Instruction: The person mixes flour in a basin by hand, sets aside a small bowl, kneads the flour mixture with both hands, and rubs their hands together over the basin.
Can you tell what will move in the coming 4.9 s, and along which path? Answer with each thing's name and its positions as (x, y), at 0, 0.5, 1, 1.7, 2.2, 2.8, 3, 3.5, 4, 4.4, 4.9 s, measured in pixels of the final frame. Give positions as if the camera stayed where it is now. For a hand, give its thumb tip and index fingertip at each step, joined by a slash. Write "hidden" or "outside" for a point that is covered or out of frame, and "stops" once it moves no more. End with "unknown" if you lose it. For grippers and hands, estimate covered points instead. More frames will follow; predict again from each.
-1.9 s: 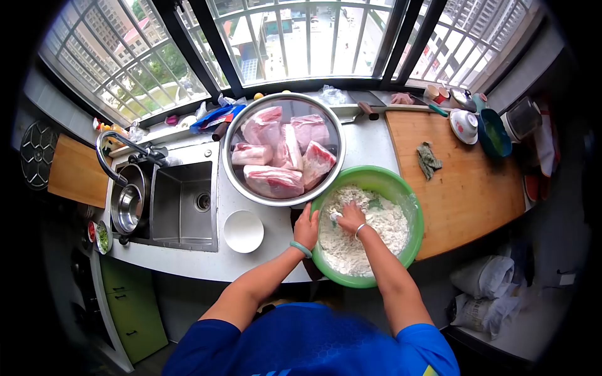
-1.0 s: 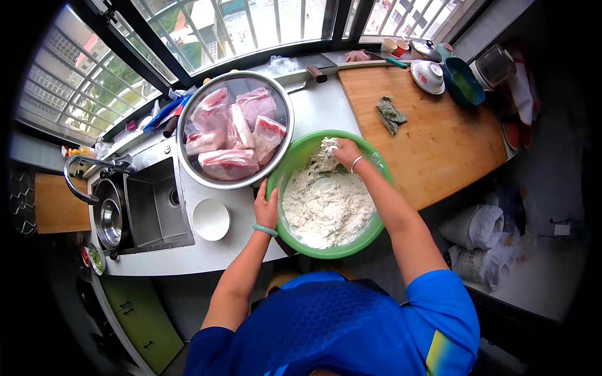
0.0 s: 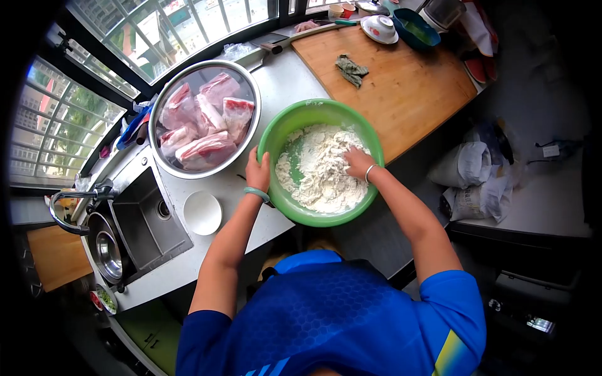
crumbly flour dough: (325, 170) (324, 165) (323, 166) (318, 168) (321, 164) (317, 165) (317, 168) (331, 163) (323, 155) (328, 162) (330, 159)
left hand: (268, 154)/(259, 147) (270, 184)/(264, 180) (261, 155)/(255, 148) (250, 161)/(254, 154) (254, 160)/(253, 153) (257, 161)/(253, 153) (264, 153)/(253, 141) (264, 154)/(254, 142) (266, 165)/(253, 155) (265, 157)/(253, 144) (265, 155)/(252, 141)
right hand: (349, 169)/(344, 158) (324, 202)/(323, 195) (299, 161)/(299, 156) (275, 151)/(273, 149) (274, 141)/(273, 135) (332, 113)/(338, 108) (341, 137)/(348, 126) (330, 187)/(323, 184) (284, 169)/(283, 161) (351, 156)/(344, 150) (299, 191)/(292, 186)

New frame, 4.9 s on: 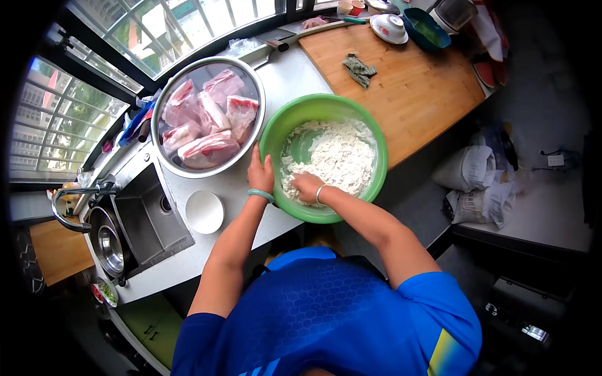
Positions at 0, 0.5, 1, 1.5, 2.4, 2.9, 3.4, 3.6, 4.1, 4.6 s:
crumbly flour dough: (334, 161) (332, 165) (329, 166) (328, 164) (326, 164) (323, 171) (332, 170) (321, 168) (322, 170) (329, 164)
left hand: (268, 156)/(256, 141) (268, 154)/(257, 140) (263, 159)/(252, 152) (269, 169)/(261, 162) (266, 151)/(258, 146) (265, 153)/(256, 148) (253, 156)/(257, 151) (255, 152)/(256, 144) (264, 165)/(254, 154) (261, 162)/(254, 153)
right hand: (302, 192)/(294, 187) (316, 140)/(312, 129) (346, 164)/(342, 162) (302, 155)/(298, 151) (289, 177)/(287, 172) (325, 138)/(322, 129) (318, 202)/(310, 202) (283, 171)/(280, 172) (353, 139)/(353, 132) (303, 208)/(299, 204)

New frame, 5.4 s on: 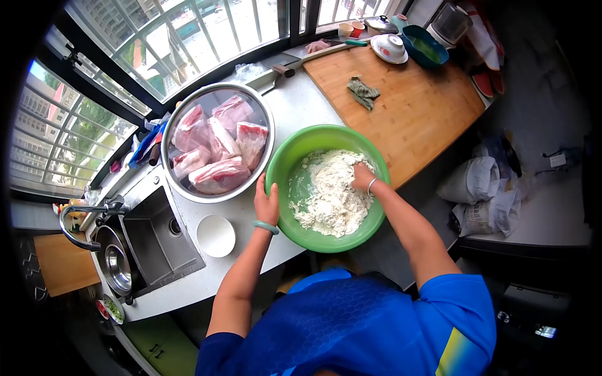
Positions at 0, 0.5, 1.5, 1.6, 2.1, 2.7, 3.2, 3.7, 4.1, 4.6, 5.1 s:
left hand: (273, 185)/(264, 173) (282, 211)/(278, 207) (277, 181)/(269, 174) (275, 178)/(267, 171) (277, 174)/(268, 165) (278, 186)/(268, 175) stops
right hand: (353, 180)/(351, 168) (301, 195)/(303, 193) (323, 204)/(325, 201) (338, 195)/(341, 190) (303, 198)/(297, 189) (312, 147)/(313, 144) (358, 189)/(352, 186) (306, 168)/(309, 169) (325, 208)/(325, 208) (303, 183)/(303, 181) (356, 180)/(356, 174)

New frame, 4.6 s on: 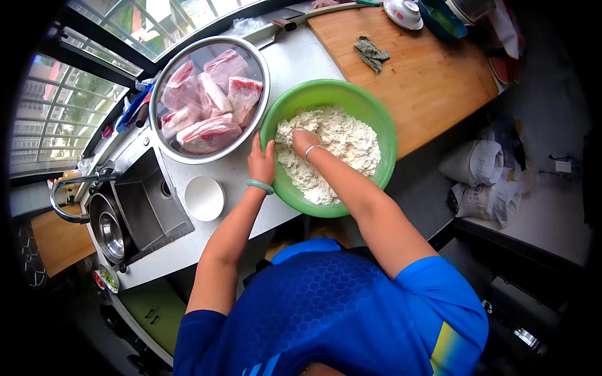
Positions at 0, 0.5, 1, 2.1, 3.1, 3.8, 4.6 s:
crumbly flour dough: (331, 150) (327, 155) (317, 160) (320, 150) (315, 154) (330, 156) (329, 149)
left hand: (273, 143)/(259, 130) (271, 143)/(258, 131) (271, 142)/(259, 132) (270, 144)/(259, 132) (269, 171)/(260, 162) (287, 191)/(271, 188) (272, 176)/(255, 168)
right hand: (299, 144)/(299, 142) (357, 145)/(357, 139) (322, 174)/(324, 167) (338, 187)/(329, 177) (321, 189)/(309, 185) (325, 135)/(319, 131) (320, 184)/(309, 181)

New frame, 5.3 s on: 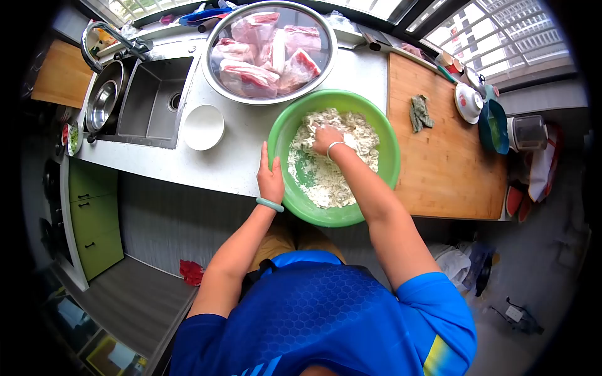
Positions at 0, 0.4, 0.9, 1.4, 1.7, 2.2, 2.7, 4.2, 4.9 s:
green plastic basin: (334, 158) (332, 158) (332, 157) (333, 156) (334, 158) (336, 158) (345, 167) stops
crumbly flour dough: (334, 157) (340, 167) (330, 160) (333, 158) (335, 157) (341, 159) (335, 174) (340, 168) (341, 168)
left hand: (277, 158)/(263, 142) (279, 138)/(271, 119) (278, 134)/(273, 119) (273, 132)/(275, 123) (272, 127)/(275, 118) (264, 151)/(268, 145) (284, 162)/(282, 149) (287, 137)/(281, 121) (285, 135)/(281, 121)
right hand: (319, 141)/(316, 128) (334, 202)/(323, 197) (323, 137)/(325, 134) (305, 127)/(310, 117) (288, 180)/(281, 167) (312, 197)/(310, 193) (360, 168)/(358, 162) (312, 198)/(305, 184) (336, 142)/(337, 133)

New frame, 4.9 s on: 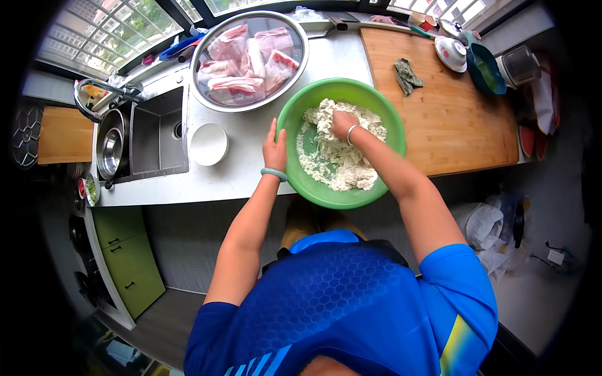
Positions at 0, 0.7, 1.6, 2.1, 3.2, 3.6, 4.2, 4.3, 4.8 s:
left hand: (282, 130)/(275, 119) (275, 127)/(278, 118) (276, 131)/(273, 122) (295, 163)/(285, 152) (291, 132)/(281, 115) (290, 139)/(279, 128) (291, 156)/(275, 143) (292, 158)/(277, 144) (320, 141)/(308, 145)
right hand: (331, 124)/(331, 115) (297, 145)/(292, 127) (328, 120)/(325, 117) (335, 147)/(326, 138) (335, 153)/(326, 142) (352, 176)/(336, 167) (347, 133)/(341, 123) (363, 126)/(361, 121) (327, 149)/(327, 141)

